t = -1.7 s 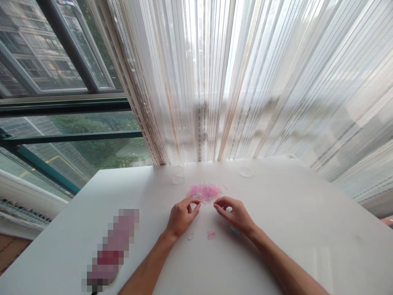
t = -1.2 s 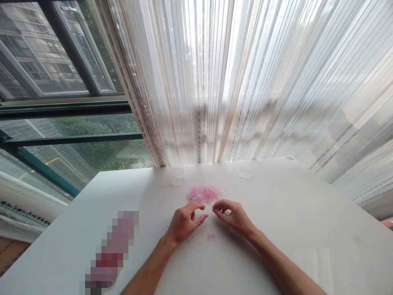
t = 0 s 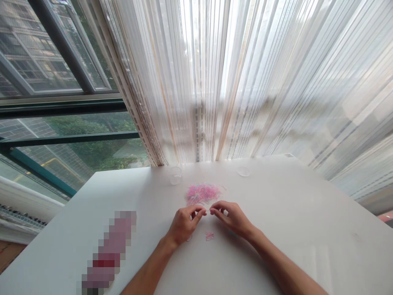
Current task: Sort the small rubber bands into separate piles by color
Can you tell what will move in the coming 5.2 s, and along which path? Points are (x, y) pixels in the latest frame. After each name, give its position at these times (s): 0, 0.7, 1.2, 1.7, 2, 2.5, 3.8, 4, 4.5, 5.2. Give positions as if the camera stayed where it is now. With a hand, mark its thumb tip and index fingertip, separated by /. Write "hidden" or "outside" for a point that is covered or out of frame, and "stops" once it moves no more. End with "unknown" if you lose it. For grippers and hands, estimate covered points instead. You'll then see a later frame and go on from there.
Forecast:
pink rubber band: (208, 211) (210, 219) (210, 226) (209, 232) (209, 233) (210, 234) hidden hidden hidden hidden
left hand: (204, 211)/(208, 213) (208, 220)/(207, 224) (205, 226)/(208, 230) (205, 232)/(209, 233) (206, 241)/(212, 231) (208, 238)/(207, 232) (193, 205)/(191, 200) (195, 204)/(193, 199) (192, 199)/(193, 199) (191, 199)/(193, 198)
right hand: (211, 210)/(210, 214) (214, 218)/(212, 221) (214, 226)/(213, 229) (216, 219)/(214, 222) (216, 219)/(213, 222) (216, 231)/(214, 234) (219, 216)/(217, 219) (218, 213)/(217, 217) (217, 208)/(217, 213) (217, 208)/(217, 213)

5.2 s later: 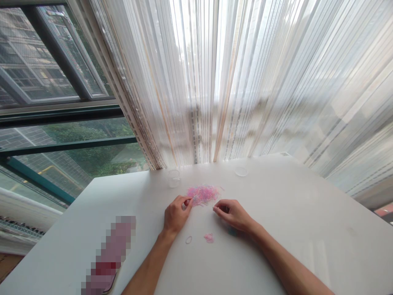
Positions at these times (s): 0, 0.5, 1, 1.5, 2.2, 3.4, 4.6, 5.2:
left hand: (190, 201)/(192, 200) (191, 201)/(192, 201) (189, 199)/(190, 201) (188, 199)/(188, 199) (201, 209)/(202, 209) (204, 214)/(204, 215) (205, 214)/(209, 211) (205, 214)/(209, 211)
right hand: (215, 209)/(215, 214) (215, 209)/(215, 215) (216, 209)/(215, 215) (215, 209)/(215, 215) (212, 212)/(207, 205) (211, 213)/(210, 216) stops

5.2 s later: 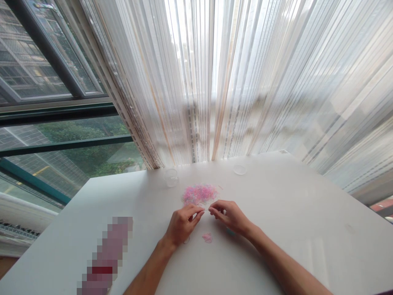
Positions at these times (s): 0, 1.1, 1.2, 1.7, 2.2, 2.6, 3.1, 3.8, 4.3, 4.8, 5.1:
light blue rubber band: (207, 210) (219, 207) (226, 212) (232, 226) (232, 230) (233, 231) (233, 231) hidden hidden hidden hidden
pale translucent rubber band: (204, 211) (198, 205) (198, 206) (200, 209) (200, 209) (200, 208) (200, 209) (200, 208) (200, 207) (198, 204) (201, 206)
left hand: (203, 213)/(207, 210) (195, 207)/(197, 207) (195, 207)/(197, 207) (197, 209)/(198, 210) (197, 210)/(198, 211) (197, 210)/(198, 210) (197, 209)/(197, 210) (197, 209)/(197, 210) (197, 209)/(197, 210) (197, 205)/(197, 206) (201, 207)/(200, 208)
right hand: (210, 209)/(209, 214) (221, 208)/(221, 212) (227, 212)/(227, 217) (235, 225)/(232, 226) (236, 231)/(233, 232) (241, 233)/(235, 232) (240, 238)/(236, 231) (237, 229)/(233, 224) (232, 236)/(226, 233) (228, 207)/(225, 208) (209, 205)/(206, 203)

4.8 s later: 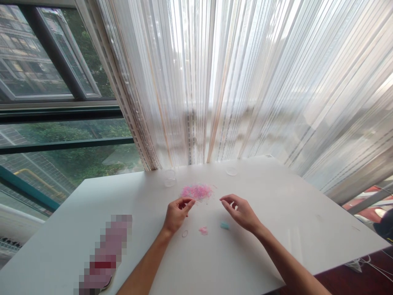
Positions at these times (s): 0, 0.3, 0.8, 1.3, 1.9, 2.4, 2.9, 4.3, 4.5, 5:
pale translucent rubber band: (195, 201) (198, 202) (200, 206) (202, 207) (202, 205) (202, 206) (202, 206) (199, 206) (193, 205) (180, 222)
left hand: (195, 201)/(194, 203) (198, 203)/(197, 204) (200, 204)/(199, 206) (202, 208)/(201, 204) (202, 207)/(201, 207) (201, 207)/(201, 207) (202, 208)/(201, 207) (199, 204)/(200, 209) (192, 201)/(193, 206) (181, 217)/(179, 224)
right hand: (222, 202)/(219, 204) (206, 201)/(203, 199) (203, 208)/(202, 210) (205, 207)/(204, 210) (205, 206)/(203, 209) (205, 207)/(202, 210) (206, 207)/(202, 209) (214, 194)/(215, 202) stops

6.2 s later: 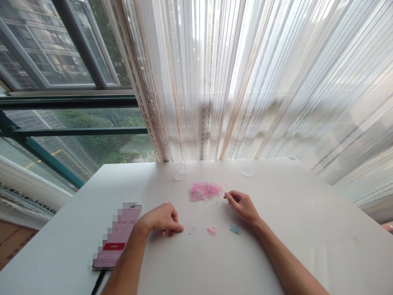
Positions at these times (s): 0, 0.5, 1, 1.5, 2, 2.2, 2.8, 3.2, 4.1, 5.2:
pale pink rubber band: hidden hidden hidden (218, 201) (214, 205) (213, 208) stops
left hand: (181, 230)/(174, 235) (185, 209)/(182, 214) (195, 202)/(195, 197) (193, 200)/(194, 197) (212, 214)/(211, 208) (210, 211)/(211, 210) stops
right hand: (226, 194)/(225, 201) (223, 196)/(222, 202) (219, 202)/(216, 200) (220, 200)/(218, 203) (216, 206)/(213, 210) (215, 207)/(213, 209) (215, 208)/(213, 211) stops

